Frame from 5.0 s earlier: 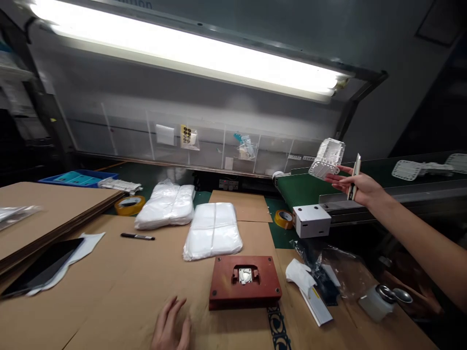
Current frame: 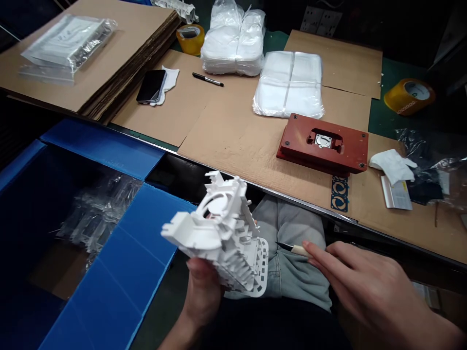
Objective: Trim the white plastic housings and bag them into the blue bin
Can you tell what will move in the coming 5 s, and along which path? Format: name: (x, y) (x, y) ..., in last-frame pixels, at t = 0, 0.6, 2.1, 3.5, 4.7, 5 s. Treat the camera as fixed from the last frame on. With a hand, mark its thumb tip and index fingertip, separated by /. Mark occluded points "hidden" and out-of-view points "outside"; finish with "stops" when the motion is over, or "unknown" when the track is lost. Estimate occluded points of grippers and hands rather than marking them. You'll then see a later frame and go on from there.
white plastic housing: (223, 235) (243, 239) (274, 263) (220, 223) (210, 226) (209, 226)
trimming knife: (299, 250) (322, 244) (298, 246) (294, 243) (290, 247) (284, 246)
left hand: (191, 256)/(217, 210) (208, 206)/(252, 203) (262, 219)/(297, 231) (238, 221)/(203, 194) (230, 220)/(192, 197) (231, 223)/(192, 197)
right hand: (329, 268)/(307, 246) (317, 254)/(304, 238) outside/(266, 315) (282, 258)/(284, 233) (281, 255)/(283, 232) (266, 283)/(282, 232)

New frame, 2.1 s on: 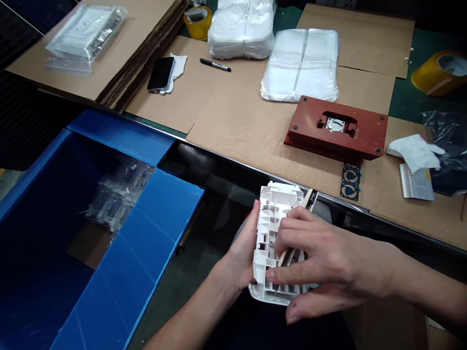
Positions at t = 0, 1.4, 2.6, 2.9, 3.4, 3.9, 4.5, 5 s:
white plastic housing: (276, 243) (222, 202) (213, 204) (211, 203) (209, 202) (254, 222) (266, 264) (267, 258)
trimming knife: (299, 226) (295, 224) (291, 227) (285, 226) (301, 215) (315, 205) (337, 183) (338, 190)
left hand: (265, 202)/(300, 215) (240, 200)/(206, 174) (232, 199)/(196, 177) (233, 202)/(196, 177) (234, 200)/(197, 174) (226, 193)/(256, 186) (233, 210)/(283, 220) (246, 212)/(291, 226)
right hand: (292, 323)/(264, 286) (283, 237)/(286, 214) (282, 234)/(285, 213) (265, 258)/(284, 213) (266, 257)/(270, 232) (315, 212)/(306, 194) (296, 228)/(281, 203) (299, 230)/(286, 212)

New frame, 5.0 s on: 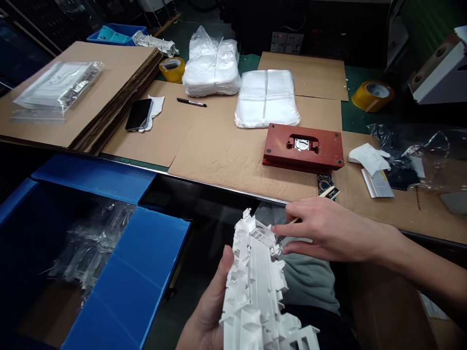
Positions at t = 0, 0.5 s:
white plastic housing: (259, 290) (264, 282)
trimming knife: (314, 206) (283, 230)
left hand: (233, 244)/(279, 250) (238, 247)/(267, 240)
right hand: (287, 251)/(273, 234) (276, 233)/(272, 237)

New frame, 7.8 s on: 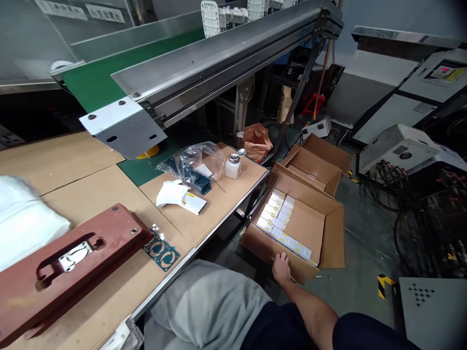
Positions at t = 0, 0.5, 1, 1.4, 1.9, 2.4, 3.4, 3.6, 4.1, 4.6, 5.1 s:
metal plate with yellow strips: hidden hidden (275, 237) outside outside outside outside outside outside outside outside
right hand: (271, 262)/(274, 256) (283, 244)/(285, 238) (271, 236)/(273, 233) outside outside outside outside outside outside outside outside

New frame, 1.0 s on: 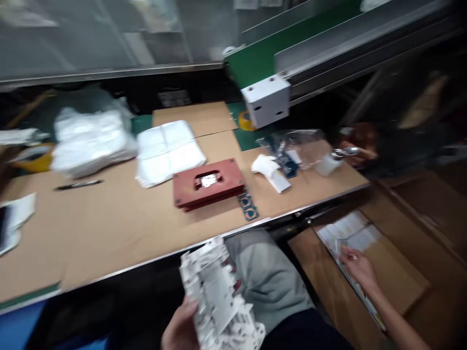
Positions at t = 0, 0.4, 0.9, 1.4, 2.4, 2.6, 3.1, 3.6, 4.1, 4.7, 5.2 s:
white plastic housing: hidden (217, 322) (213, 327) (216, 332) (221, 338) (230, 341) outside outside outside outside (210, 330)
trimming knife: hidden (256, 290) (239, 305) (237, 292) (240, 292) (253, 302) (267, 336) (271, 341) outside outside (268, 215)
metal plate with yellow strips: (341, 249) (237, 287) (211, 308) (214, 310) (216, 316) (227, 325) (240, 347) outside outside outside (206, 318)
right hand: (336, 246)/(339, 244) (236, 305)/(238, 281) (221, 308)/(212, 288) (217, 321)/(215, 282) (220, 323)/(217, 301) (233, 340)/(228, 308) outside/(237, 323) outside/(240, 329) outside/(245, 334) outside/(239, 336) (258, 218)/(254, 214)

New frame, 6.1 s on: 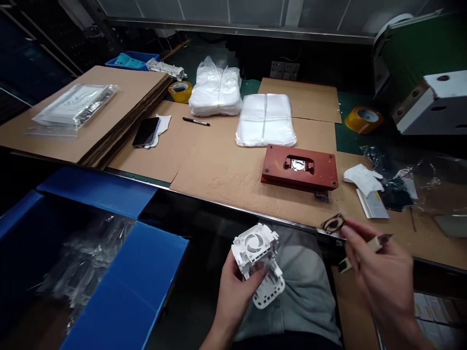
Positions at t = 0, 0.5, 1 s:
trimming knife: (366, 252) (304, 294) (304, 291)
black square fan gasket: (333, 225) (264, 274) (265, 273)
left hand: (266, 265)/(252, 245) (260, 269)/(253, 274) (260, 270)/(252, 275)
right hand: (337, 237)/(338, 224) (281, 274)/(286, 253) (281, 271)/(286, 251)

